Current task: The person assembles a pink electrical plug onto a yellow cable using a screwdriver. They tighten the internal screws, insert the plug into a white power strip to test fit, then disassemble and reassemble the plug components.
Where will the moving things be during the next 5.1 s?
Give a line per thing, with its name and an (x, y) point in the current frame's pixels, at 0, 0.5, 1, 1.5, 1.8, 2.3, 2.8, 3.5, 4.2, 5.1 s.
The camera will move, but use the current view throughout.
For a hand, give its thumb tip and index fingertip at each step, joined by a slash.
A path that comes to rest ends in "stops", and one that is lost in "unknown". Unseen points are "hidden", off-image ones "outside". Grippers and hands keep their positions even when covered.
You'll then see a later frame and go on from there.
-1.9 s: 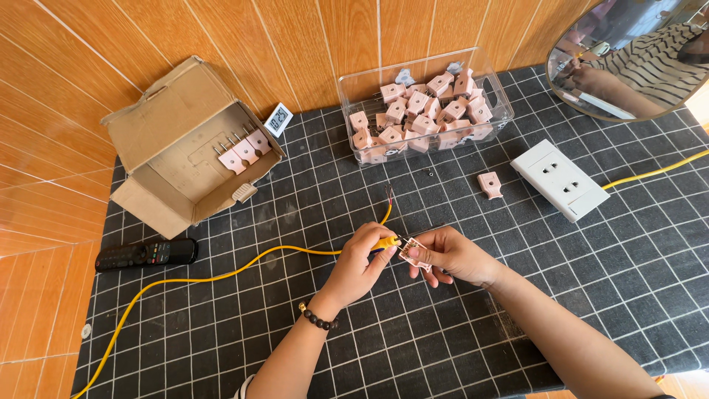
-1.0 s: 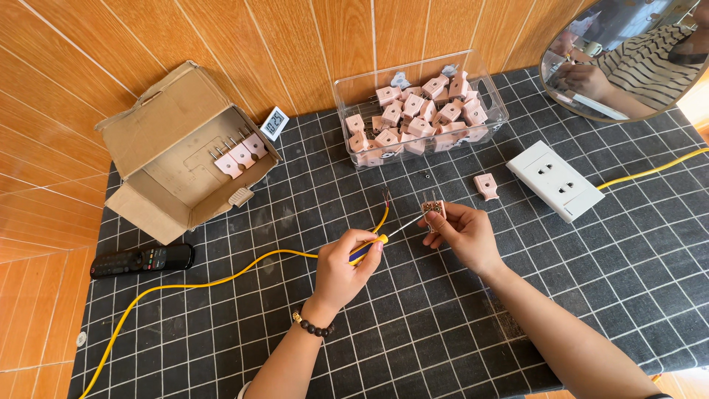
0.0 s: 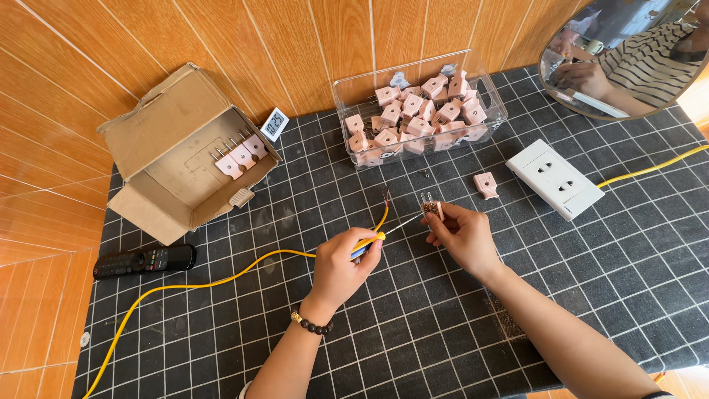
yellow and blue screwdriver: (378, 237) (381, 232) (380, 236) (383, 234) (349, 210) (341, 217) stops
pink plug body with metal prongs: (432, 211) (432, 211) (431, 212) (433, 212) (482, 179) (479, 182) (459, 193) (440, 209) (414, 231) (402, 240)
pink plug cover: (485, 185) (485, 185) (485, 185) (485, 185) (491, 188) (490, 189) hidden hidden (395, 245) (399, 244)
left hand: (379, 239)/(377, 237) (381, 239)/(387, 231) (375, 237)/(379, 224) (379, 241)/(385, 225) (344, 221)/(349, 200) (334, 229)/(341, 213) (342, 230)/(342, 213) (356, 228)/(360, 215) (402, 261)/(393, 230) (405, 258)/(396, 226)
right hand: (426, 215)/(426, 207) (428, 216)/(431, 206) (429, 219)/(432, 208) (430, 218)/(430, 210) (471, 180)/(479, 183) (474, 185)/(477, 181) (461, 201)/(464, 192) (437, 218)/(440, 208) (408, 234)/(404, 233) (409, 233)/(389, 238)

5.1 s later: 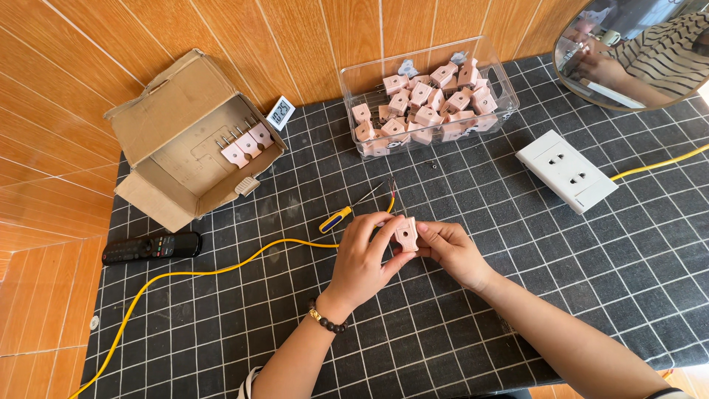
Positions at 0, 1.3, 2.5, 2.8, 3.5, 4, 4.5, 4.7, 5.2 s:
pink plug body with metal prongs: (409, 232) (385, 227) (390, 229) (390, 228) (389, 227) (389, 227) stops
pink plug cover: (405, 235) (388, 231) (392, 232) (392, 232) (391, 230) (392, 230) (395, 232) stops
tiny metal nut: (434, 165) hidden (414, 235) (412, 235) (406, 236) hidden hidden hidden hidden
left hand: (411, 249)/(403, 217) (384, 226)/(383, 220) (390, 229)/(387, 221) stops
right hand: (416, 225)/(395, 229) (432, 205)/(420, 194) (418, 231)/(416, 229) (421, 227)/(416, 227) (417, 237)/(412, 235) (415, 232)/(412, 229) (402, 239)/(399, 231) (403, 235)/(401, 229) (421, 228)/(420, 218)

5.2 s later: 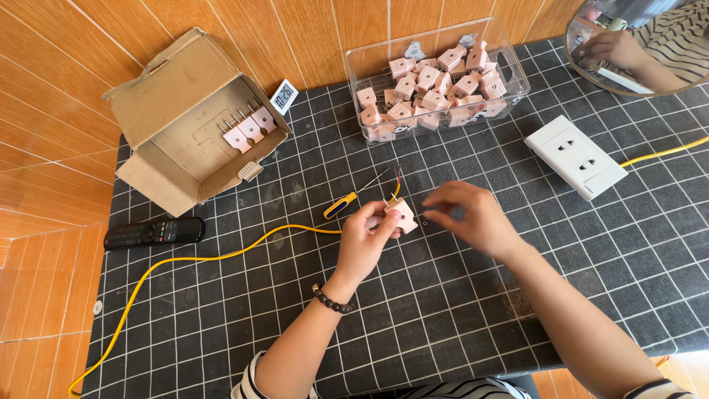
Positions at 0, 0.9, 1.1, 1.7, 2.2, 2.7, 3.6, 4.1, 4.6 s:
yellow and blue screwdriver: (350, 197) (350, 197) (350, 197) (350, 197) (350, 197) (353, 192) (389, 212) (391, 211) (396, 210)
pink plug body with metal prongs: (400, 215) (404, 216) (408, 219) (408, 220) (405, 216) (442, 174) stops
pink plug cover: (403, 218) (406, 219) (410, 222) (410, 222) (406, 219) (442, 177) stops
left hand: (398, 214)/(397, 208) (403, 217)/(400, 210) (405, 220)/(404, 212) (404, 217)/(405, 210) (397, 213)/(397, 207) (347, 199)/(355, 188) (392, 216)/(389, 208) (393, 216)/(392, 210) (397, 219)/(400, 205)
right hand: (427, 214)/(426, 204) (447, 200)/(451, 199) (429, 206)/(431, 204) (421, 207)/(408, 218) (402, 232)/(399, 220) (436, 185)/(437, 177) (435, 186)/(439, 176) (433, 187)/(439, 177) (438, 191)/(454, 179)

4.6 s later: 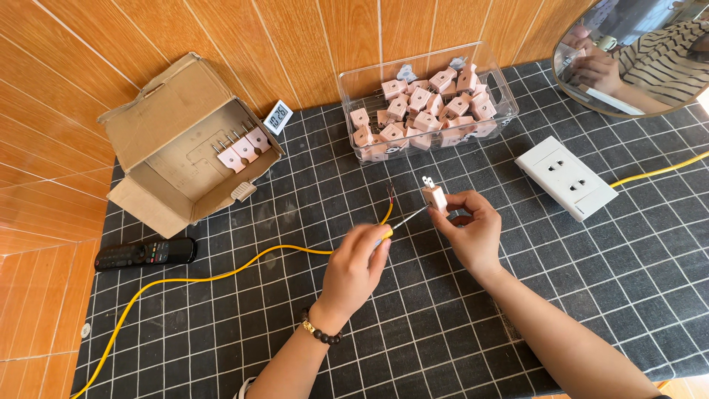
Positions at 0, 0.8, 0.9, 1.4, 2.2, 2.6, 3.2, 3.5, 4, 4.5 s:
left hand: (388, 241)/(391, 227) (380, 237)/(389, 226) (379, 237)/(377, 220) (384, 236)/(383, 217) (381, 238)/(390, 226) (382, 239)/(375, 215) (387, 242)/(393, 231) (379, 243)/(395, 237) (381, 237)/(386, 224) (391, 246)/(395, 231)

